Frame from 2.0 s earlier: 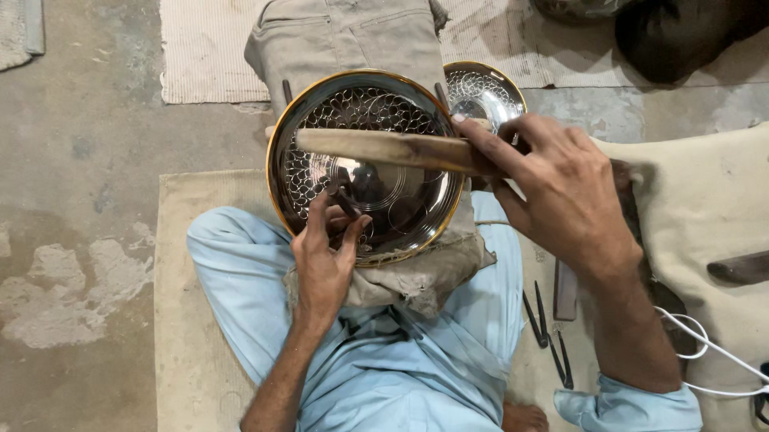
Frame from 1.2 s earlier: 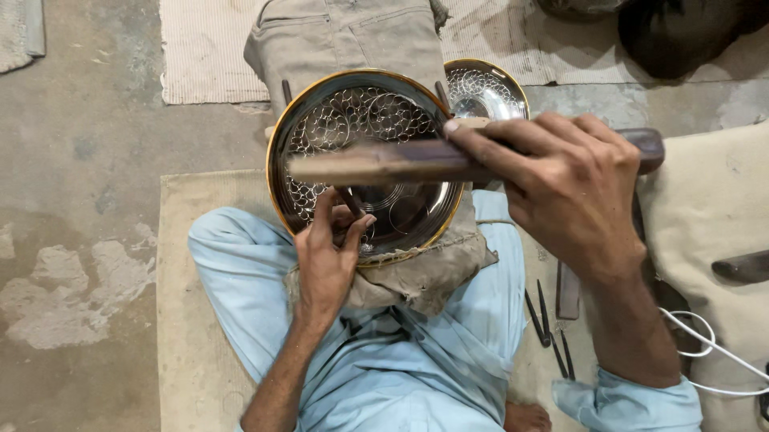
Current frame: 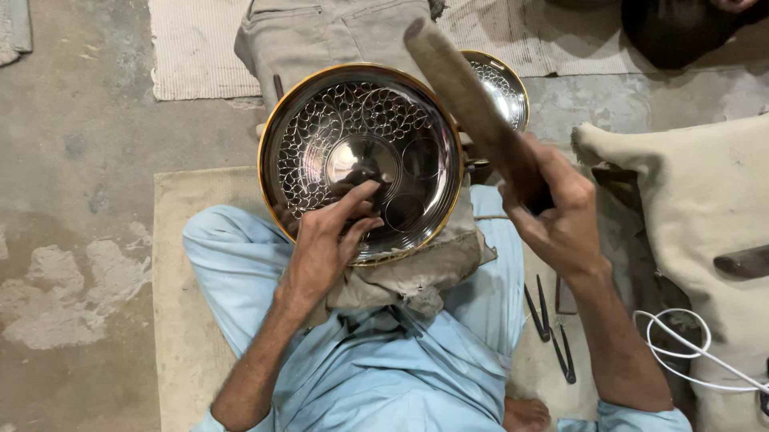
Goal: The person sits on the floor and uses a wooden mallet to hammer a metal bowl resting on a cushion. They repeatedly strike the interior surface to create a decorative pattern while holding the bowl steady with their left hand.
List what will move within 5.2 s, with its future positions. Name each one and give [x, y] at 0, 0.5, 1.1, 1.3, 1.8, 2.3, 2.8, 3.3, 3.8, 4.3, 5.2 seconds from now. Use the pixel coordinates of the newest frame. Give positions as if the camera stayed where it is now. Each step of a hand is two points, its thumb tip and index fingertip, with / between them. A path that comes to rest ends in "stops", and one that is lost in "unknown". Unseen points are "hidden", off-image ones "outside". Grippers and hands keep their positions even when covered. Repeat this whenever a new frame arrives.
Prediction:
long wooden mallet: [483, 120] [517, 140] [464, 200] [514, 208] [531, 213] [503, 200] [490, 216] [474, 178] [461, 162] [456, 153] [469, 143]
small dark metal chisel: [376, 199] [386, 205] [391, 210] [398, 212] [402, 216] [392, 196] [401, 213] [385, 193] [352, 196] [340, 197] [341, 194]
left hand: [369, 221]/[373, 179] [375, 229]/[391, 187] [376, 237]/[400, 190] [381, 234]/[404, 192] [371, 240]/[399, 202] [379, 220]/[399, 178] [376, 221]/[413, 198] [375, 217]/[387, 176] [357, 216]/[344, 175] [358, 215]/[326, 181] [358, 210]/[329, 174]
right hand: [509, 195]/[500, 143] [504, 207]/[509, 159] [508, 227]/[502, 185] [501, 229]/[510, 192] [500, 241]/[516, 213] [513, 232]/[528, 196] [505, 229]/[517, 208] [507, 197]/[512, 160] [485, 161]/[449, 116] [484, 155]/[435, 105] [474, 141]/[436, 107]

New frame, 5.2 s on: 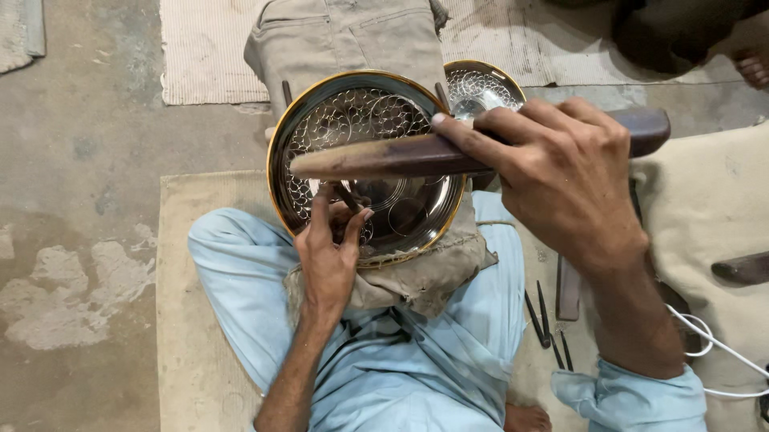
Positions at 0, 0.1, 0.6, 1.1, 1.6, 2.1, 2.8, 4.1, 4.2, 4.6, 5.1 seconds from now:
long wooden mallet: [475, 149] [439, 136] [450, 112] [450, 155] [464, 166] [485, 150] [537, 212] [499, 193] [481, 169] [477, 117] [457, 140]
small dark metal chisel: [346, 198] [348, 194] [357, 194] [365, 195] [372, 194] [384, 204] [408, 214] [393, 200] [385, 194] [364, 183] [352, 190]
left hand: [363, 214]/[334, 178] [364, 212]/[337, 179] [365, 217]/[345, 179] [372, 218]/[358, 179] [371, 219]/[366, 180] [381, 230]/[383, 188] [384, 228]/[420, 199] [377, 217]/[402, 178] [375, 214]/[390, 172] [361, 208]/[354, 169] [360, 210]/[339, 172]
right hand: [480, 147]/[443, 113] [490, 147]/[454, 107] [513, 142]/[503, 91] [499, 164]/[475, 116] [501, 179]/[489, 135] [507, 198]/[511, 162] [512, 229]/[516, 212] [508, 216]/[517, 196] [511, 197]/[519, 171] [487, 170]/[479, 116] [476, 148]/[432, 105]

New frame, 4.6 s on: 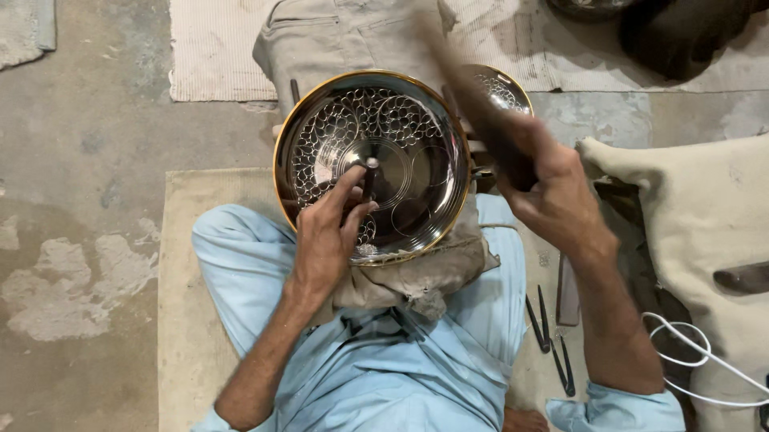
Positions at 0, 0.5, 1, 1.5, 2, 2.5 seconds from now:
long wooden mallet: [483, 118] [463, 138] [458, 151] [451, 144] [441, 145] [458, 144]
small dark metal chisel: [369, 181] [357, 187] [344, 202] [333, 199] [337, 199] [345, 190]
left hand: [366, 206]/[360, 166] [365, 207]/[345, 170] [361, 208]/[328, 180] [357, 205]/[329, 193] [359, 204]/[325, 186] [366, 204]/[336, 178]
right hand: [491, 170]/[485, 116] [481, 147]/[440, 103] [449, 154]/[414, 110] [463, 142]/[423, 111] [442, 144]/[403, 110] [456, 147]/[419, 110]

